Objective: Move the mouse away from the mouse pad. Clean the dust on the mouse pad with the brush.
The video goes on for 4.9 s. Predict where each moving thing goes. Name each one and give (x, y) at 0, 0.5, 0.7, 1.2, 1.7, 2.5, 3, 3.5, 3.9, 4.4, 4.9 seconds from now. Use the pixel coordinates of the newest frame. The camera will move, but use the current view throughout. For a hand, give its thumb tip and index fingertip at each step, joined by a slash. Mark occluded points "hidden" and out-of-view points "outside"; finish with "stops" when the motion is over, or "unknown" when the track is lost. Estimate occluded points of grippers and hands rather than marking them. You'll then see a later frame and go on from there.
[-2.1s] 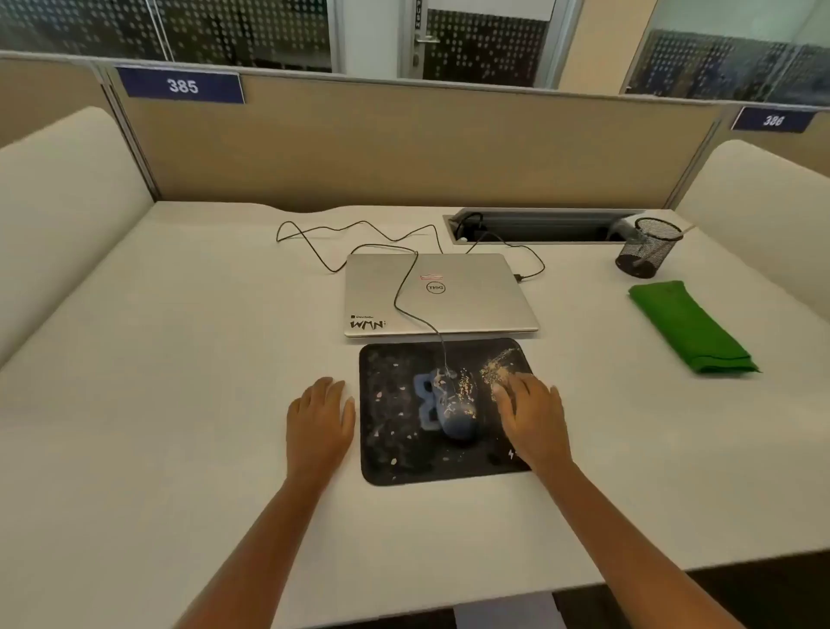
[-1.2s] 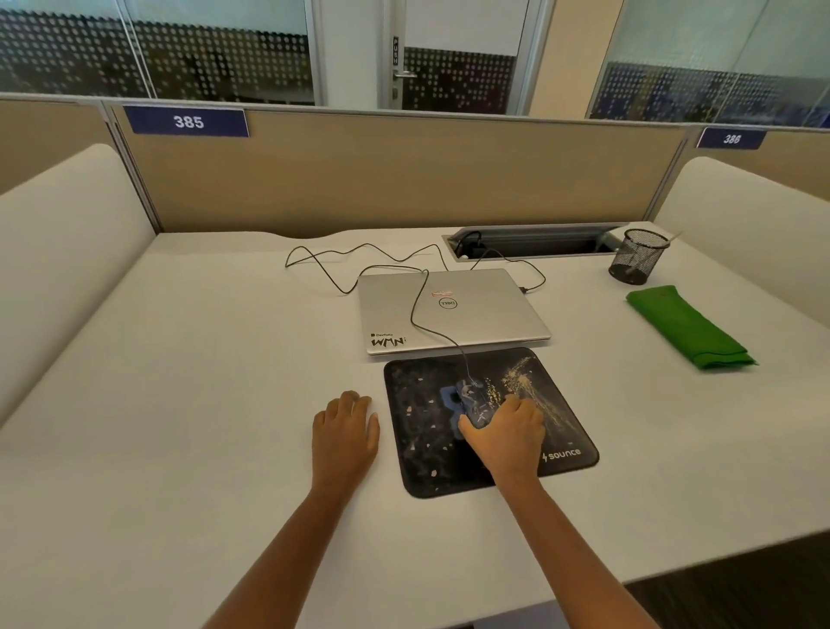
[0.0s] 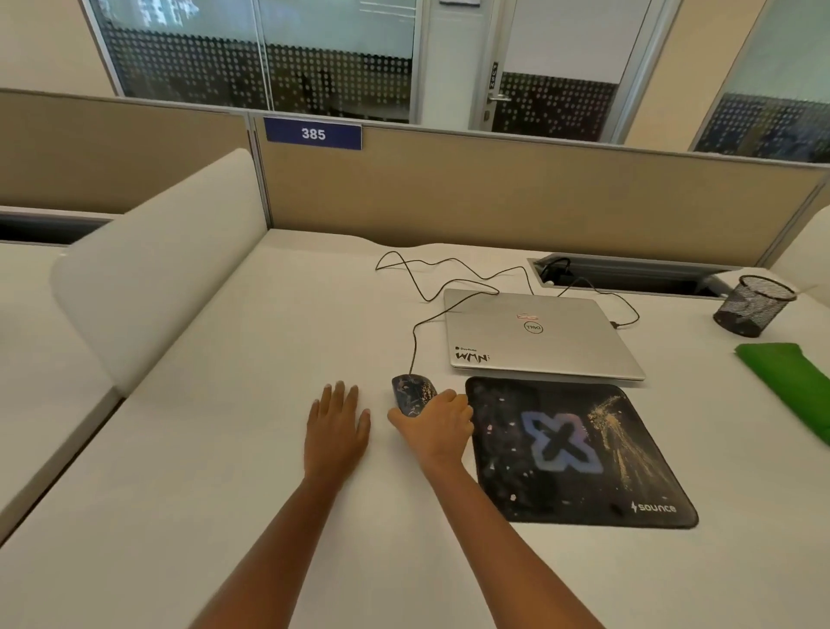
black wired mouse: (415, 401) (399, 404) (398, 404) (399, 403) (390, 409) stops
small wooden-handled brush: (765, 306) (765, 306) (765, 306) (765, 306) (765, 306) (765, 306) (765, 306) (765, 306) (777, 296) (819, 309) (795, 420)
left hand: (362, 408)/(351, 380) (360, 409)/(351, 383) (359, 408)/(350, 384) (409, 416)/(410, 384) (586, 445)/(569, 404) (701, 406)/(683, 373) (750, 331)/(740, 301) (775, 310)/(771, 281) (768, 316)/(767, 286) (810, 326)/(805, 292) (796, 449)/(820, 433)
right hand: (393, 404)/(442, 395) (371, 407)/(427, 395) (369, 405)/(424, 396) (469, 408)/(484, 395) (644, 463)/(646, 444) (742, 417)/(744, 400) (789, 334)/(796, 319) (814, 295)/(806, 272) (804, 287)/(800, 284) outside (827, 420)/(828, 409)

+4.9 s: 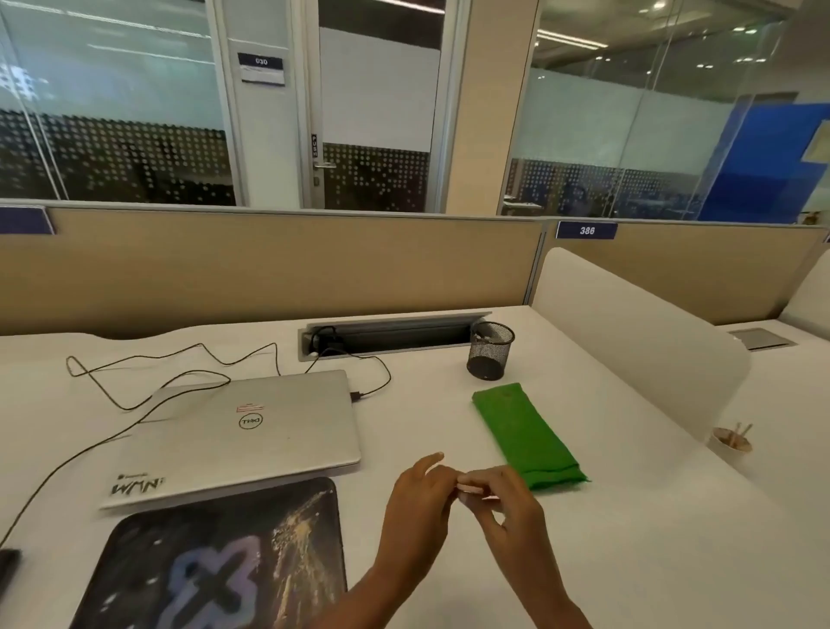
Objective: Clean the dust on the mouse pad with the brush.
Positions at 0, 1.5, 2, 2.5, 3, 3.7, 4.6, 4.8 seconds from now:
small wooden-handled brush: (467, 488) (349, 485) (355, 475) (325, 503) (280, 519) (303, 524) (356, 507) (291, 543)
left hand: (460, 526)/(469, 506) (239, 571)/(244, 501) (237, 580)/(247, 496) (230, 589)/(243, 493) (232, 588)/(243, 493) (227, 592)/(243, 493) (224, 598)/(242, 494) (224, 598)/(242, 494)
right hand: (463, 494)/(455, 485) (349, 477)/(351, 475) (353, 464)/(350, 468) (323, 488)/(325, 487) (278, 501)/(276, 500) (301, 509)/(296, 510) (357, 495)/(354, 494) (292, 525)/(291, 525)

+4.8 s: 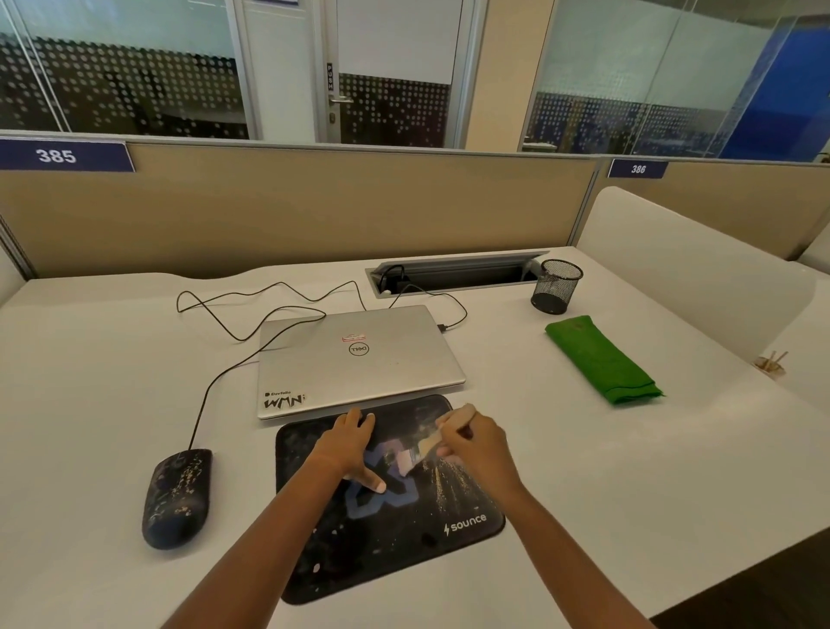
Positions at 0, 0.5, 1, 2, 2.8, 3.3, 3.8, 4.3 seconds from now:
small wooden-handled brush: (433, 441) (484, 421) (505, 434) (463, 464) (446, 486) (514, 463) (529, 478) (423, 507)
left hand: (382, 483)/(373, 407) (383, 481)/(370, 419) (385, 505)/(374, 429) (387, 506)/(374, 441) (371, 527)/(370, 453) (369, 533)/(370, 451) (369, 539)/(371, 447) (363, 549)/(369, 448)
right hand: (444, 424)/(439, 425) (493, 409)/(486, 409) (515, 422)/(509, 420) (475, 448)/(469, 447) (456, 465)/(451, 465) (530, 452)/(519, 448) (543, 467)/(536, 464) (436, 484)/(431, 486)

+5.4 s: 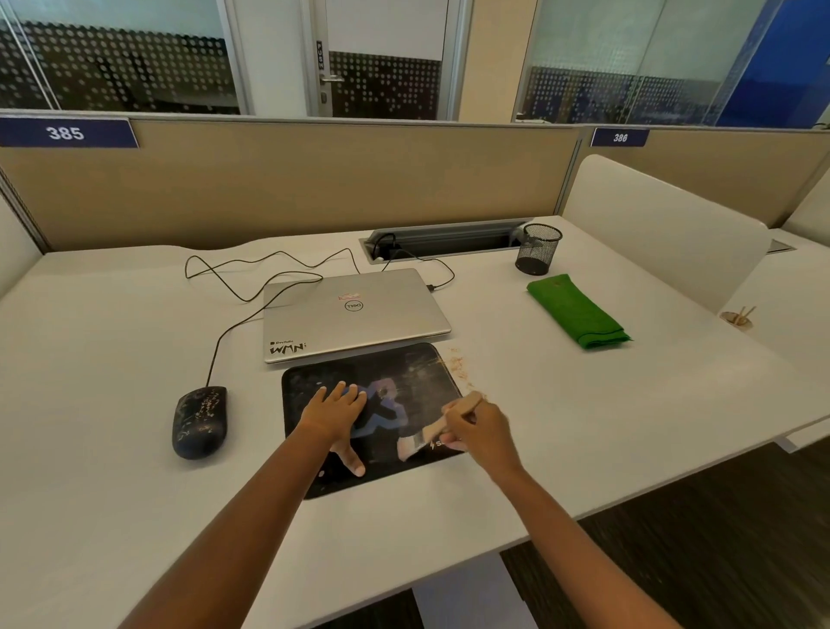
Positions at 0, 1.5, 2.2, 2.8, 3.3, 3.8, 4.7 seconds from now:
small wooden-handled brush: (437, 428) (420, 396) (419, 384) (413, 360) (475, 345) (404, 368) (432, 344)
left hand: (360, 465)/(364, 385) (360, 464)/(362, 385) (369, 437)/(363, 386) (363, 435)/(350, 366) stops
right hand: (448, 410)/(445, 412) (429, 382)/(426, 381) (429, 371)/(425, 370) (421, 348)/(418, 347) (479, 337)/(473, 337) (409, 353)/(406, 353) (436, 331)/(434, 334)

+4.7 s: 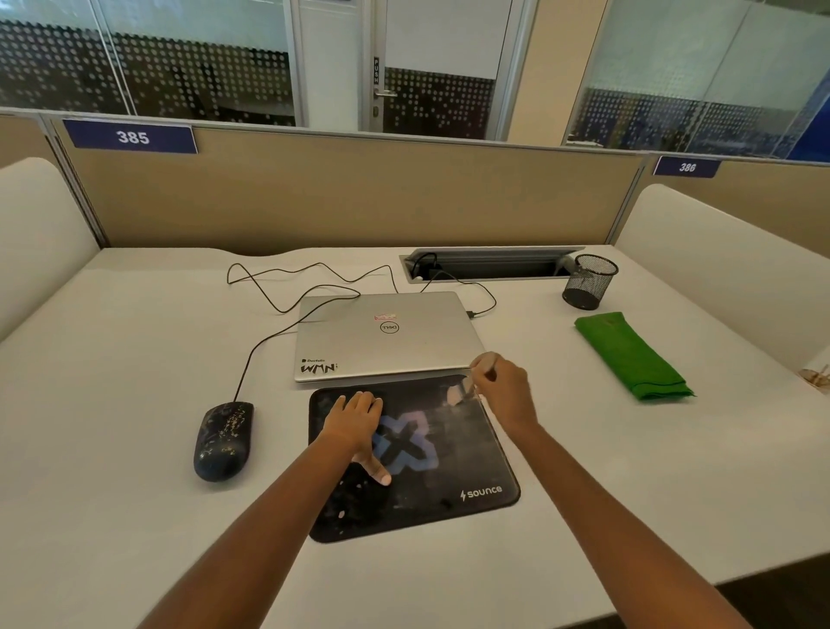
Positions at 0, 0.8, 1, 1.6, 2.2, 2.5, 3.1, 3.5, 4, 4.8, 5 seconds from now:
small wooden-handled brush: (471, 381) (469, 397) (473, 392) (484, 379) (442, 409) (498, 390) (477, 366) (502, 400) (488, 382) (483, 398) (498, 414)
left hand: (387, 473)/(380, 392) (385, 472)/(379, 392) (385, 472)/(380, 391) (386, 472)/(381, 391) (387, 471)/(381, 393) (387, 473)/(381, 393) (412, 457)/(414, 391) (412, 456)/(412, 391) stops
right hand: (477, 368)/(474, 370) (472, 409)/(460, 394) (482, 405)/(470, 385) (481, 378)/(475, 370) (451, 393)/(450, 395) (503, 377)/(504, 384) (479, 355)/(487, 373) (499, 389)/(499, 400) (483, 379)/(480, 385) (476, 397)/(475, 404) (488, 410)/(495, 415)

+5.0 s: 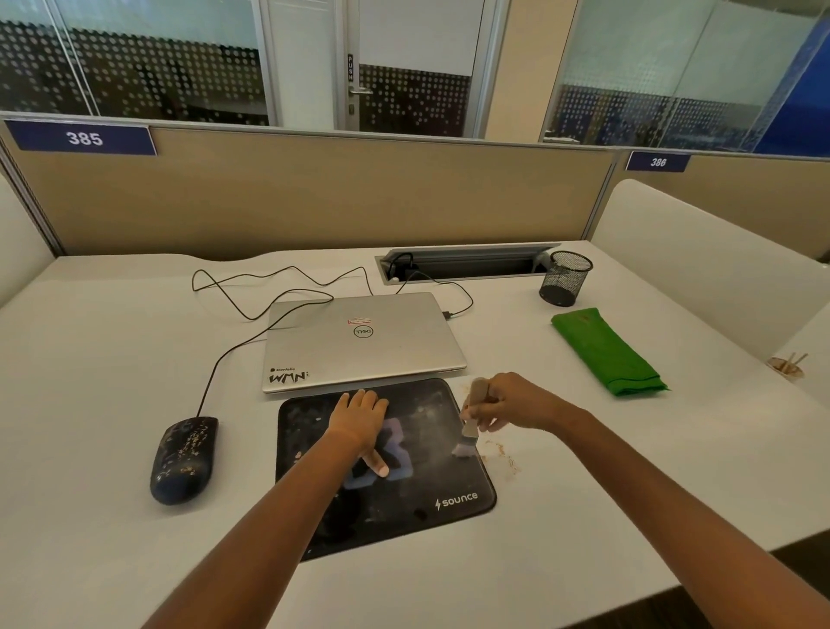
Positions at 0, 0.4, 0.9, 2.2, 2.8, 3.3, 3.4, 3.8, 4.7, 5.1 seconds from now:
small wooden-handled brush: (472, 419) (440, 388) (451, 393) (422, 355) (416, 358) (425, 370) (414, 383) (448, 391) (455, 362) (459, 396)
black mouse pad with blue logo: (379, 460) (379, 460) (379, 461) (370, 429) stops
left hand: (384, 459)/(386, 396) (391, 455)/(386, 396) (394, 429)/(379, 382) (392, 404)/(387, 358) (388, 412)/(385, 358) (385, 417)/(383, 362) (381, 420)/(381, 365) (374, 427)/(381, 370) (410, 410)/(409, 363) (403, 409)/(408, 362)
right hand: (462, 415)/(468, 420) (435, 384)/(434, 386) (450, 387)/(446, 390) (419, 348)/(417, 352) (416, 351)/(414, 358) (423, 369)/(419, 369) (414, 382)/(408, 383) (445, 387)/(446, 392) (458, 358)/(451, 362) (467, 394)/(459, 400)

